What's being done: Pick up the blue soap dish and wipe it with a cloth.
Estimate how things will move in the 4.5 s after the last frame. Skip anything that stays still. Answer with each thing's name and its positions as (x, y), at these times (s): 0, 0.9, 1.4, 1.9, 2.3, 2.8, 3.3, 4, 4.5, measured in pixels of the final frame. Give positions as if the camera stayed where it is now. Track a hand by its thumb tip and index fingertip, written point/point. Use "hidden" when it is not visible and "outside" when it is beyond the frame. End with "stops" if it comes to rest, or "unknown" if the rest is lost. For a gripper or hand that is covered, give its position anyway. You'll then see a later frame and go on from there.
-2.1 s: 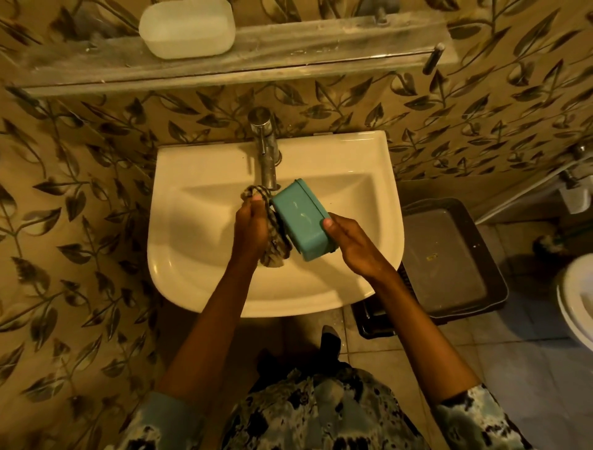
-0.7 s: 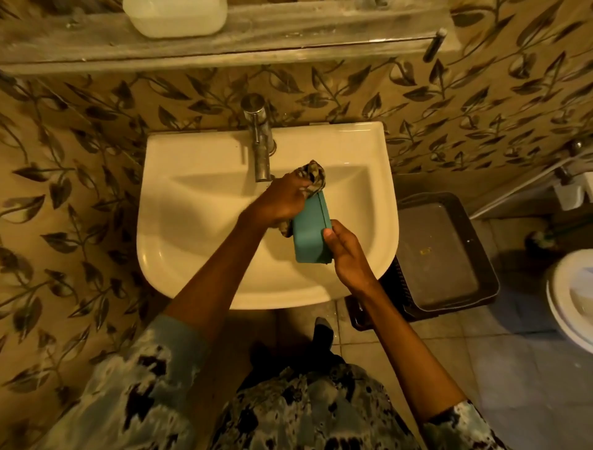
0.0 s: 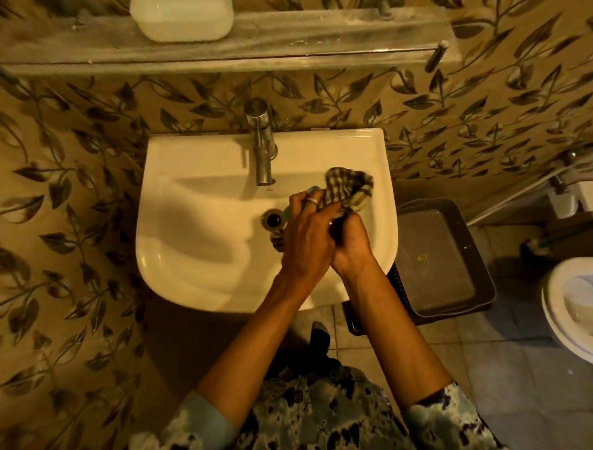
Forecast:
blue plastic soap dish: (310, 206) (325, 184) (339, 176) (337, 202) (316, 239) (321, 252) (330, 250) (339, 233) (353, 200)
checkered cloth: (343, 190) (307, 209) (300, 222) (270, 209) (287, 184) (329, 204) (341, 208) (359, 213) (314, 202)
left hand: (335, 220)/(341, 203) (304, 243)/(313, 230) (303, 222)/(311, 214) (268, 207)/(269, 196) (291, 186)/(301, 178) (309, 235)/(318, 224) (334, 213)/(347, 206) (337, 237)/(354, 206) (308, 229)/(320, 204)
right hand: (331, 203)/(317, 198) (354, 181)/(315, 177) (308, 238)/(314, 182) (361, 184)/(351, 174) (336, 197)/(324, 207) (365, 194)/(315, 201) (337, 220)/(334, 219) (353, 208)/(340, 203) (363, 186)/(340, 183)

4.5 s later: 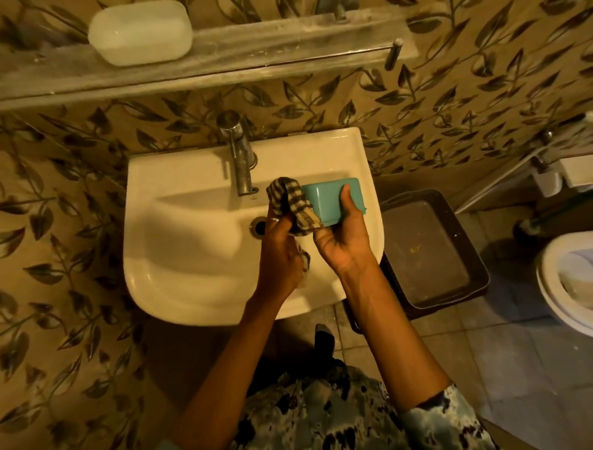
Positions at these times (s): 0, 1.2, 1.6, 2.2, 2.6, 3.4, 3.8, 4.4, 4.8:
blue plastic soap dish: (332, 201) (322, 213) (304, 217) (297, 252) (298, 232) (317, 245) (310, 246) (315, 211) (297, 187)
checkered cloth: (293, 208) (267, 226) (225, 242) (264, 196) (312, 259) (294, 247) (258, 246) (166, 142) (166, 157)
left hand: (290, 235)/(300, 209) (273, 222)/(281, 207) (234, 231)/(242, 233) (272, 202)/(278, 184) (300, 270)/(326, 247) (296, 263)/(311, 239) (275, 229)/(275, 231) (179, 144)/(168, 117) (224, 171)/(234, 167)
right hand: (339, 187)/(318, 186) (328, 209)/(294, 203) (321, 198)/(307, 199) (307, 227)/(296, 221) (322, 230)/(313, 233) (335, 233)/(318, 228) (329, 231)/(312, 227) (331, 197)/(326, 194) (296, 190)/(297, 174)

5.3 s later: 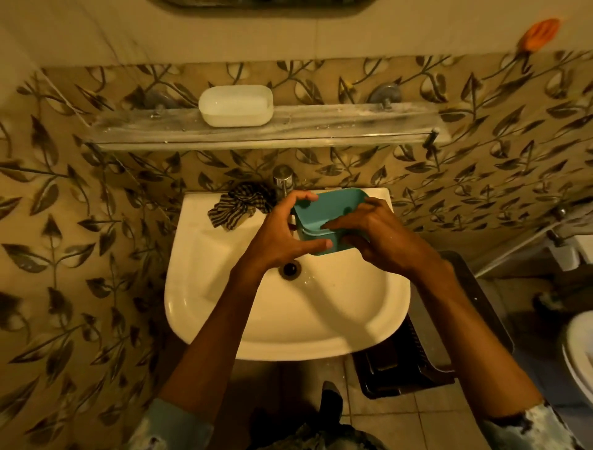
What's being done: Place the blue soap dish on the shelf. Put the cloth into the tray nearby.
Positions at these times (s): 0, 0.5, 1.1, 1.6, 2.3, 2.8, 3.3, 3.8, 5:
blue plastic soap dish: (331, 218) (329, 110) (325, 83) (325, 96) (326, 98) (326, 98) (326, 98) (326, 98) hidden
checkered cloth: (242, 204) (242, 204) (242, 204) (242, 204) (242, 204) (246, 182) (202, 188) (199, 268) (582, 302)
left hand: (331, 244)/(318, 197) (309, 144)/(279, 71) (311, 108)/(280, 49) (315, 120)/(286, 71) (235, 230)/(222, 221) (252, 206)/(243, 194) (235, 168)/(238, 163) (252, 226)/(263, 211) (484, 266)/(489, 265)
right hand: (346, 240)/(326, 222) (348, 150)/(377, 100) (341, 111)/(355, 83) (338, 118)/(353, 110) (306, 223)/(303, 216) (307, 265)/(307, 260) (240, 215)/(257, 186) (287, 222)/(272, 221) (573, 334)/outside

